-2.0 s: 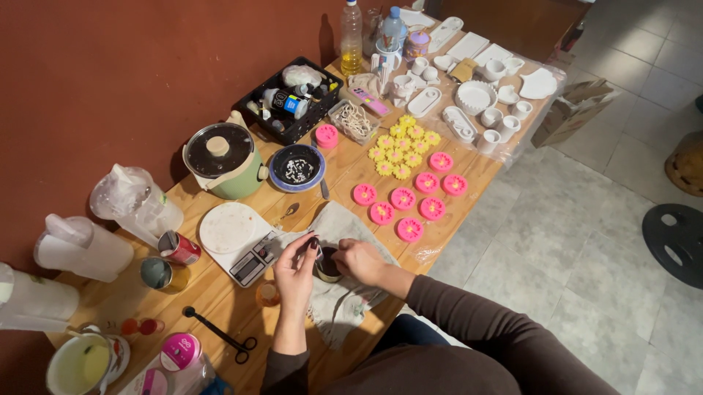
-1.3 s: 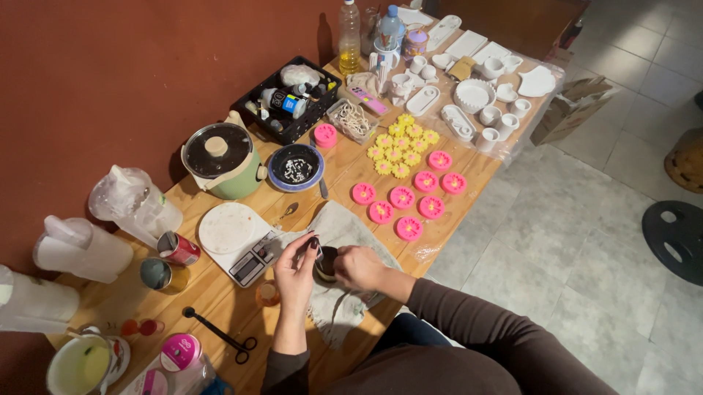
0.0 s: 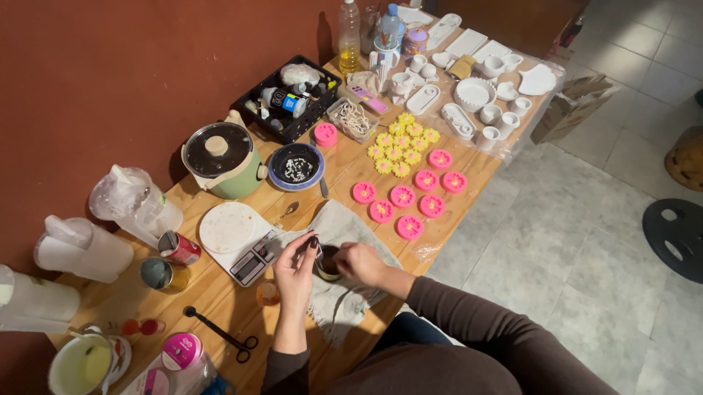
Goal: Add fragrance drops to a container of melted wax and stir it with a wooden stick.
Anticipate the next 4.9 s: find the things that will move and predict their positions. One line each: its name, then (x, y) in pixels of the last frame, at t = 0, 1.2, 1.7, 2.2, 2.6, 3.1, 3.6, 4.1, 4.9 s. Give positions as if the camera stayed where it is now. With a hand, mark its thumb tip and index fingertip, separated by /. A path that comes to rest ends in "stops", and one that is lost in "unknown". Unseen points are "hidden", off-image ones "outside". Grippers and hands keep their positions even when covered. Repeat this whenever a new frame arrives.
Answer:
left hand: (314, 244)/(312, 234) (311, 243)/(308, 231) (311, 242)/(308, 231) (311, 242)/(308, 231) (311, 244)/(308, 234) (310, 240)/(307, 230) (307, 236)/(304, 227) (300, 233)/(299, 223) (299, 229)/(298, 221)

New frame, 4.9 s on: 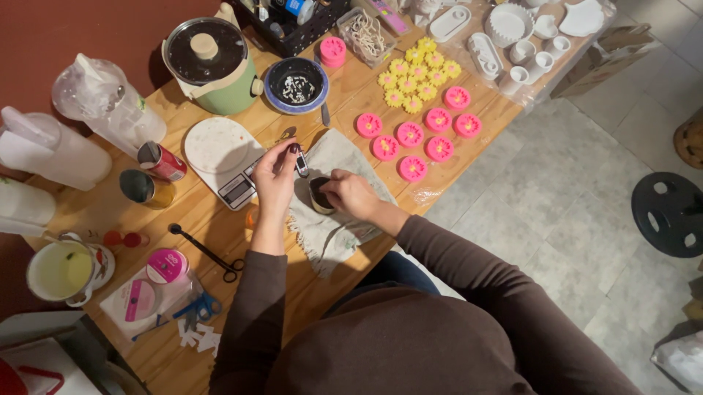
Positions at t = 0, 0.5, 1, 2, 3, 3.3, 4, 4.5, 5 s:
digital probe thermometer: (300, 161) (305, 164) (308, 169) (326, 173) (366, 185) (412, 156) (344, 188) (338, 176) (338, 176)
small metal wax can: (321, 194) (321, 194) (321, 194) (321, 194) (321, 194) (321, 194) (321, 194) (307, 181) (308, 179)
left hand: (295, 149)/(295, 140) (301, 157)/(302, 147) (305, 165)/(306, 154) (318, 175)/(311, 152) (286, 262)/(286, 251) (293, 268)/(296, 261) (337, 222)/(295, 197) (336, 206)/(305, 180) (337, 204)/(307, 181)
right hand: (330, 198)/(325, 193) (331, 194)/(326, 188) (330, 192)/(326, 187) (325, 182)/(319, 167) (359, 195)/(358, 184) (413, 158)/(411, 154) (350, 193)/(350, 184) (335, 195)/(332, 192) (336, 205)/(327, 200)

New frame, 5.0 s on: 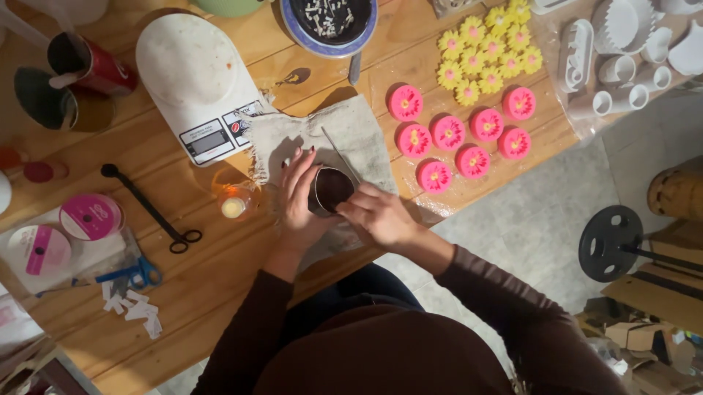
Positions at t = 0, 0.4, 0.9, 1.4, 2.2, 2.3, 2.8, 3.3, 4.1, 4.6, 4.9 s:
wooden stir stick: (338, 207) (337, 209) (336, 210) (342, 215) (340, 220) (338, 219) (348, 201) (349, 204) (347, 203) (353, 214) (357, 194)
right hand: (347, 215)/(339, 207) (347, 225)/(330, 208) (353, 234)/(334, 214) (362, 233)/(362, 227) (349, 226)/(348, 218) (347, 229)/(345, 221) (355, 217)/(353, 201) (357, 219)/(358, 206) (362, 219)/(363, 208) (379, 246)/(380, 237) (397, 207)/(391, 202)

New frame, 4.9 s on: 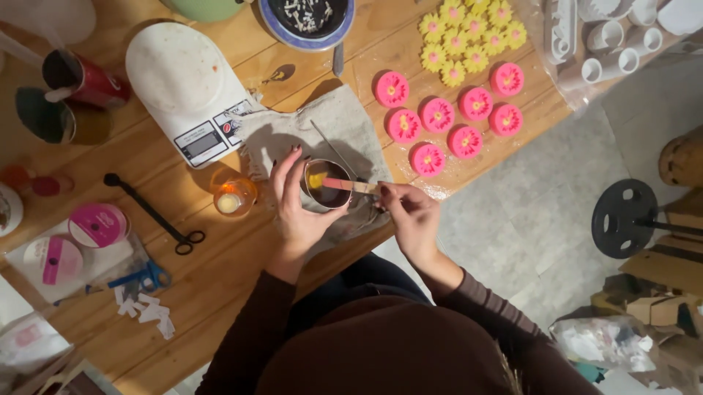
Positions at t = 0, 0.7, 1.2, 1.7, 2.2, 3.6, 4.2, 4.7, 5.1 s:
wooden stir stick: (351, 185) (352, 193) (377, 187) (372, 180) (386, 176) (391, 169) hidden hidden (348, 188)
small metal wax can: (326, 184) (324, 185) (323, 186) (327, 186) (331, 196) (316, 212) (328, 220) (396, 225) (446, 162)
left hand: (345, 196)/(306, 158) (342, 201)/(308, 156) (343, 199)/(307, 156) (348, 200)/(309, 156) (353, 212)/(310, 166) (341, 227)/(291, 179) (355, 233)/(299, 194) (420, 250)/(371, 199) (346, 224)/(311, 187)
right hand: (389, 194)/(382, 189) (396, 226)/(383, 213) (416, 203)/(409, 195) (415, 180)/(408, 178) (450, 184)/(437, 180) (429, 206)/(422, 197) (322, 249)/(359, 204) (371, 239)/(420, 204) (423, 176)/(471, 146)

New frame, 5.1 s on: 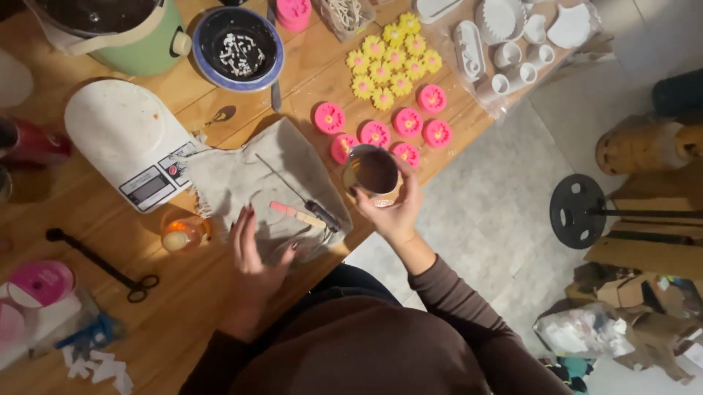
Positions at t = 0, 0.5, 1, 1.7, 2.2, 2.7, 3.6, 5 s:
small metal wax can: (373, 174) (362, 127) (358, 123) stops
left hand: (291, 243)/(251, 212) (276, 245)/(259, 218) (279, 244)/(262, 219) stops
right hand: (356, 189)/(392, 158) (350, 141)/(379, 112) (348, 139)/(373, 109) (349, 135)/(371, 103) stops

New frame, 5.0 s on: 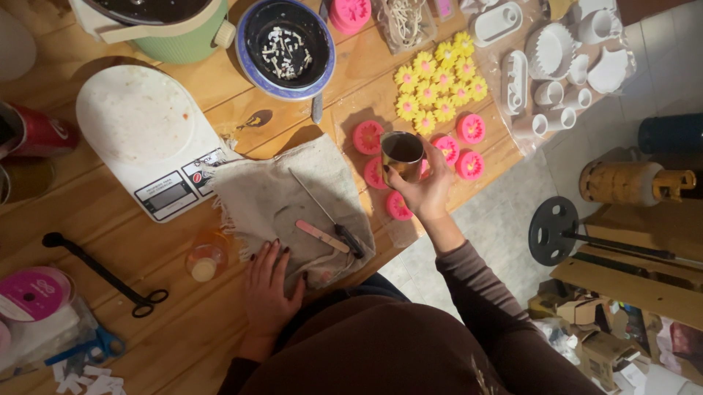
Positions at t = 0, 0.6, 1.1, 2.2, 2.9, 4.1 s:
small metal wax can: (402, 155) (402, 154) (419, 150) (419, 192) (464, 190) (485, 201)
left hand: (300, 276)/(285, 250) (300, 276)/(285, 250) (301, 275)/(286, 249) (302, 275)/(288, 250) (341, 248)/(333, 224) (386, 181)/(373, 142)
right hand: (391, 169)/(418, 138) (392, 168)/(418, 139) (403, 167)/(440, 139) (408, 205)/(434, 176) (447, 207)/(489, 180) (467, 214)/(503, 186)

